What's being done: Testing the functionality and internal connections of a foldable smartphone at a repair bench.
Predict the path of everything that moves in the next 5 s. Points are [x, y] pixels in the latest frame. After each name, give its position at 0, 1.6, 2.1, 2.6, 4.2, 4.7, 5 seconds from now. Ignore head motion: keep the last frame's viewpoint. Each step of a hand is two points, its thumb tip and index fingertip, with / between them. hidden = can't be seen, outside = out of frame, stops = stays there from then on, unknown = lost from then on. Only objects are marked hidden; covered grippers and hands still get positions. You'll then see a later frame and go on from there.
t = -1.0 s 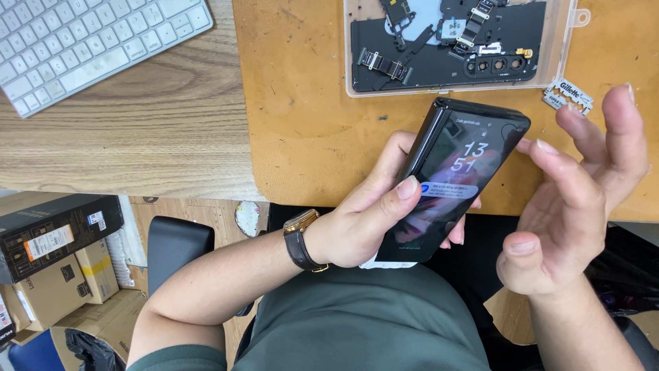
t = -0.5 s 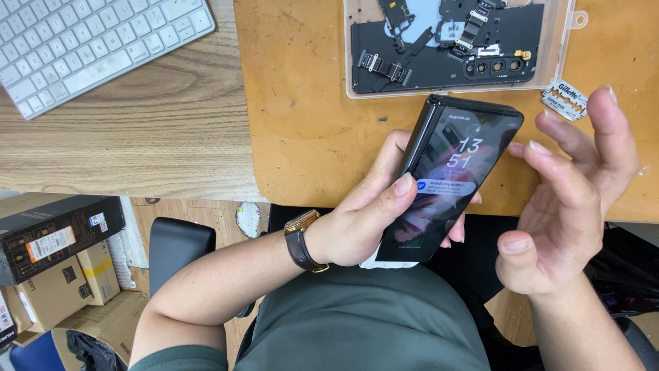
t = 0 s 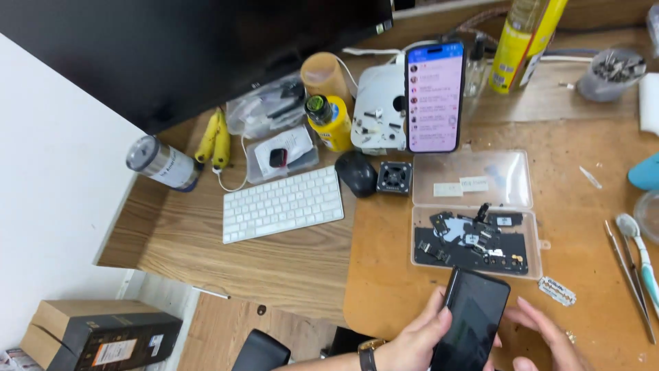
black foldable smartphone: [468, 322] [423, 356] [384, 354] [409, 317] [411, 309] [409, 335] [418, 351]
left hand: [448, 306]/[471, 295] [409, 352]/[411, 317] [363, 339]/[390, 330] [386, 311]/[408, 304] [385, 309]/[421, 293] [388, 307]/[436, 322] [391, 320]/[449, 335]

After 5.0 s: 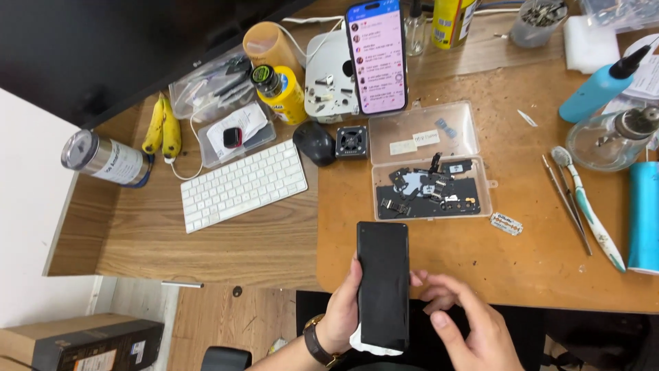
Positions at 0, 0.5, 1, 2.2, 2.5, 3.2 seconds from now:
black foldable smartphone: [383, 285] [423, 290] [432, 279] [427, 347] [424, 343] [398, 291]
left hand: [355, 261]/[410, 266] [393, 288]/[431, 259] [459, 313]/[427, 241] [413, 365]/[449, 302] [415, 364]/[449, 302] [418, 313]/[393, 252]
right hand: [434, 313]/[428, 280] [460, 318]/[427, 292] [452, 321]/[441, 288] [445, 340]/[446, 332] [448, 333]/[446, 328] [426, 347]/[425, 312]

